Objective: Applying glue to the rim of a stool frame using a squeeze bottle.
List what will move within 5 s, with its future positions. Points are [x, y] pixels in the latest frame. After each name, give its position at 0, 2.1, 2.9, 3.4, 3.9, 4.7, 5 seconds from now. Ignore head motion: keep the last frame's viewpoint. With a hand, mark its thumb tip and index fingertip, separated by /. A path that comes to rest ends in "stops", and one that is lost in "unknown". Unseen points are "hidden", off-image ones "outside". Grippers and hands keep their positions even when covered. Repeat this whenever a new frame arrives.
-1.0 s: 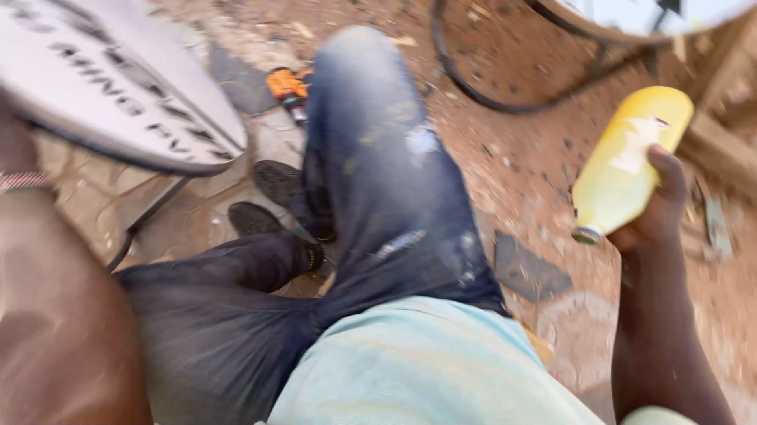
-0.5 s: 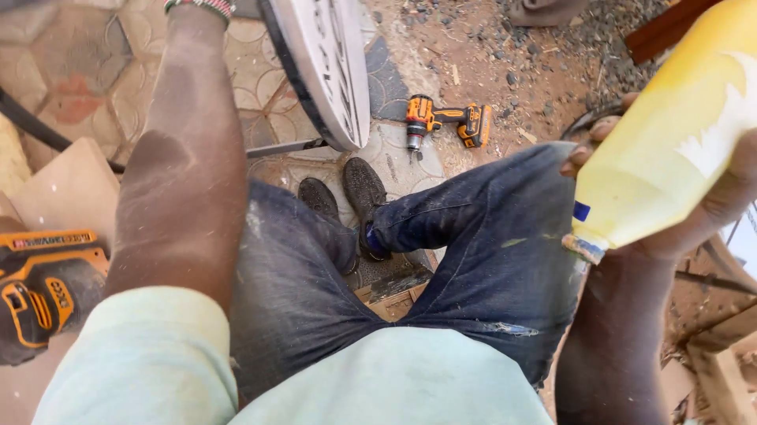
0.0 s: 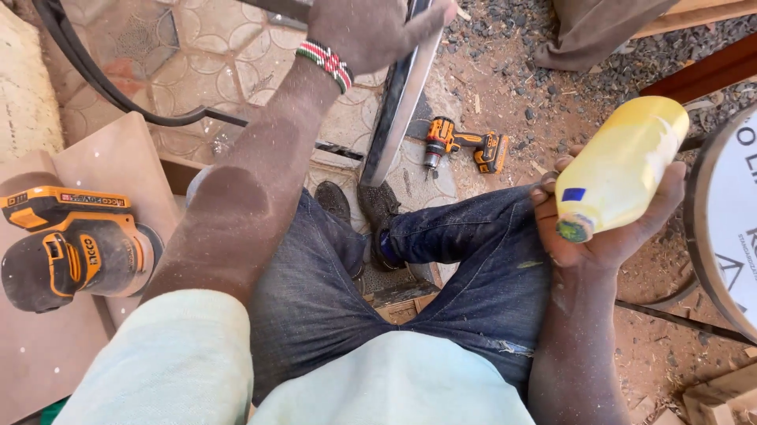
yellow glue squeeze bottle: [623, 165] [674, 89] [674, 79] [703, 75] [746, 95] outside outside
round-topped stool with black metal frame: [405, 77] [486, 157] [487, 162] [479, 163] [469, 168] [444, 171] [439, 165]
left hand: [452, 12]/[385, 28] [508, 175]/[422, 157] [513, 165]/[483, 145] [524, 166]/[486, 160] [526, 168]/[472, 158] [491, 203]/[432, 169] [479, 189]/[420, 160]
right hand: [678, 172]/[592, 152] outside/[728, 7] [756, 71]/[698, 19] outside/[741, 1] outside outside outside

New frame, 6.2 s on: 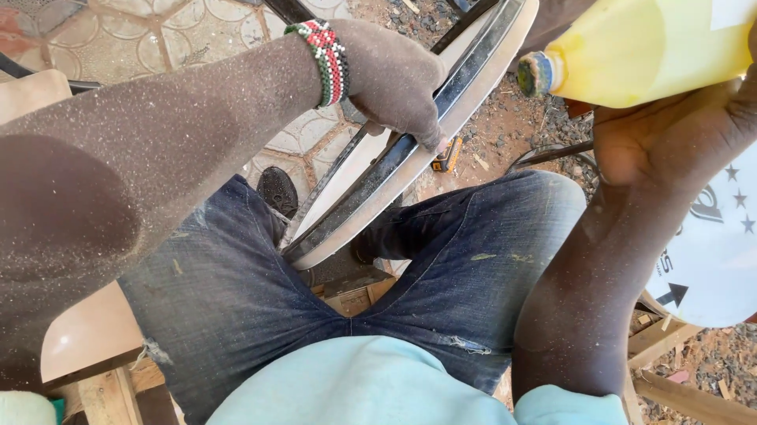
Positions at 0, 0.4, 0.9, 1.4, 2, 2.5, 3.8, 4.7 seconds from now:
yellow glue squeeze bottle: [662, 45] [638, 61] [637, 69] [640, 69] [614, 61] [608, 58] [612, 112] [599, 141]
left hand: [440, 149]/[384, 127] [450, 158]/[390, 131] [442, 145]/[398, 133] [448, 154]/[410, 123] [447, 152]/[410, 139] [447, 156]/[413, 138] [450, 156]/[412, 130] [444, 158]/[408, 139]
right hand: outside [726, 44]/outside [717, 73]/[672, 12] [732, 90]/[701, 14] [673, 46]/[649, 6] [664, 55]/[616, 16] [642, 128]/[627, 77] [623, 158]/[615, 106]

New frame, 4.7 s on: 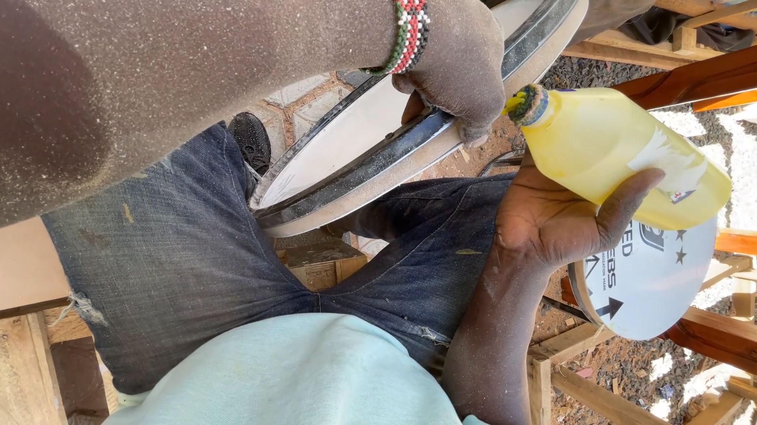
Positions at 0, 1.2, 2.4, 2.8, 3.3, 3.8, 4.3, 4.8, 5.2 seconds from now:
yellow glue squeeze bottle: [627, 156] [634, 156] [655, 151] [651, 157] [662, 146] [669, 142] [676, 142] [677, 141] [688, 138]
left hand: [466, 141]/[432, 111] [467, 138]/[431, 112] [476, 144]/[431, 107] [476, 139]/[426, 106] [471, 143]/[420, 110] stops
right hand: [653, 178]/[647, 122] [658, 177]/[657, 124] [679, 171]/[679, 119] [676, 176]/[677, 125] [686, 163]/[689, 112] [696, 157]/[700, 108] [704, 154]/[717, 110] [704, 152]/[714, 108] [729, 161]/[746, 109]

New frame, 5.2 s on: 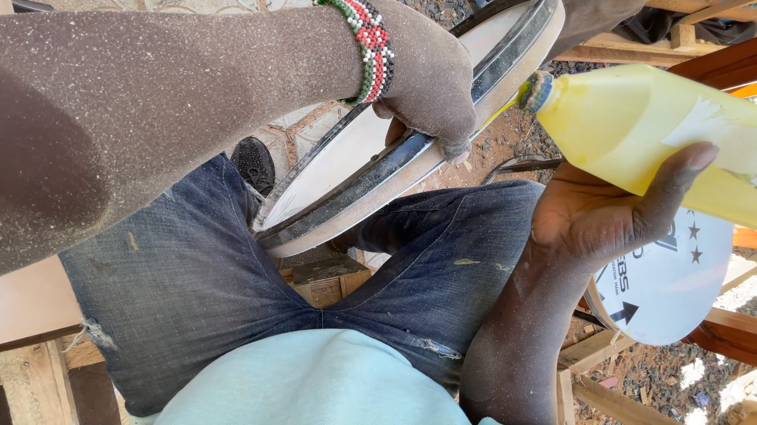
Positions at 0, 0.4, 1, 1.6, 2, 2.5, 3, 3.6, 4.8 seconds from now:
yellow glue squeeze bottle: [668, 139] [680, 122] [691, 61] [702, 52] [690, 66] [687, 82] [680, 92] [676, 93] [674, 89]
right hand: [704, 161]/[726, 107] [731, 142]/[745, 78] [749, 78]/outside outside [741, 82]/[753, 37] [741, 102]/outside [735, 112]/[735, 56] [725, 116]/[721, 59] [734, 117]/[709, 54]

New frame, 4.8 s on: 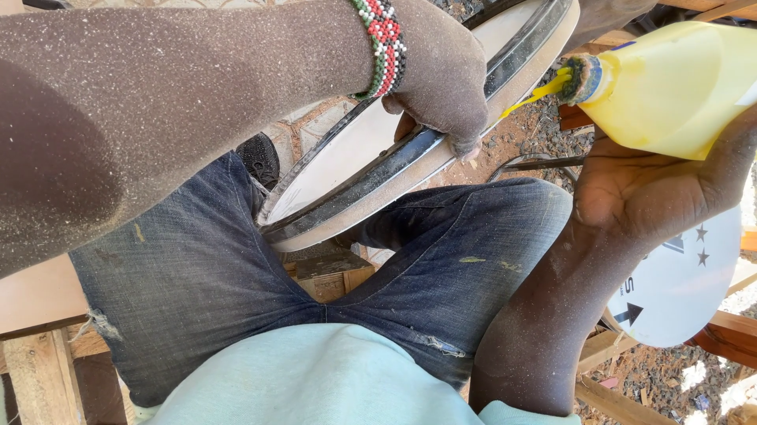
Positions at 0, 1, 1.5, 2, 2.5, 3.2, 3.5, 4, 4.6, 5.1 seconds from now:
yellow glue squeeze bottle: [692, 89] [700, 81] [700, 77] [702, 78] [702, 75] [699, 81] [696, 85] [689, 101] [685, 103] [667, 132]
right hand: [755, 118]/[728, 53] outside/[713, 40] outside/[703, 42] outside/[721, 32] outside/[711, 37] outside/[733, 43] [750, 96]/[737, 54] [729, 108]/[743, 71] [713, 108]/[723, 72] [691, 141]/[722, 107]

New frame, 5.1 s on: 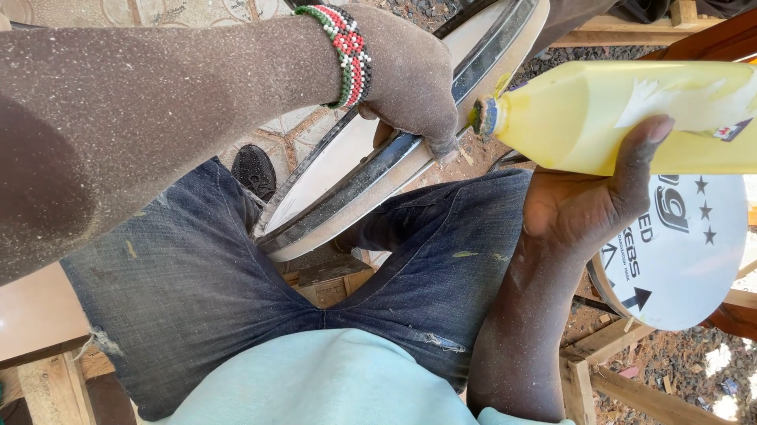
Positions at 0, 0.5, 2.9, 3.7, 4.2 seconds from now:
yellow glue squeeze bottle: [639, 118] [641, 147] hidden hidden hidden
small thin stick: hidden hidden hidden [482, 116] [447, 105]
right hand: [658, 126]/[692, 90] [657, 167]/[742, 140] [451, 278]/[453, 279] [499, 104]/[510, 100] [461, 87]/[473, 89]

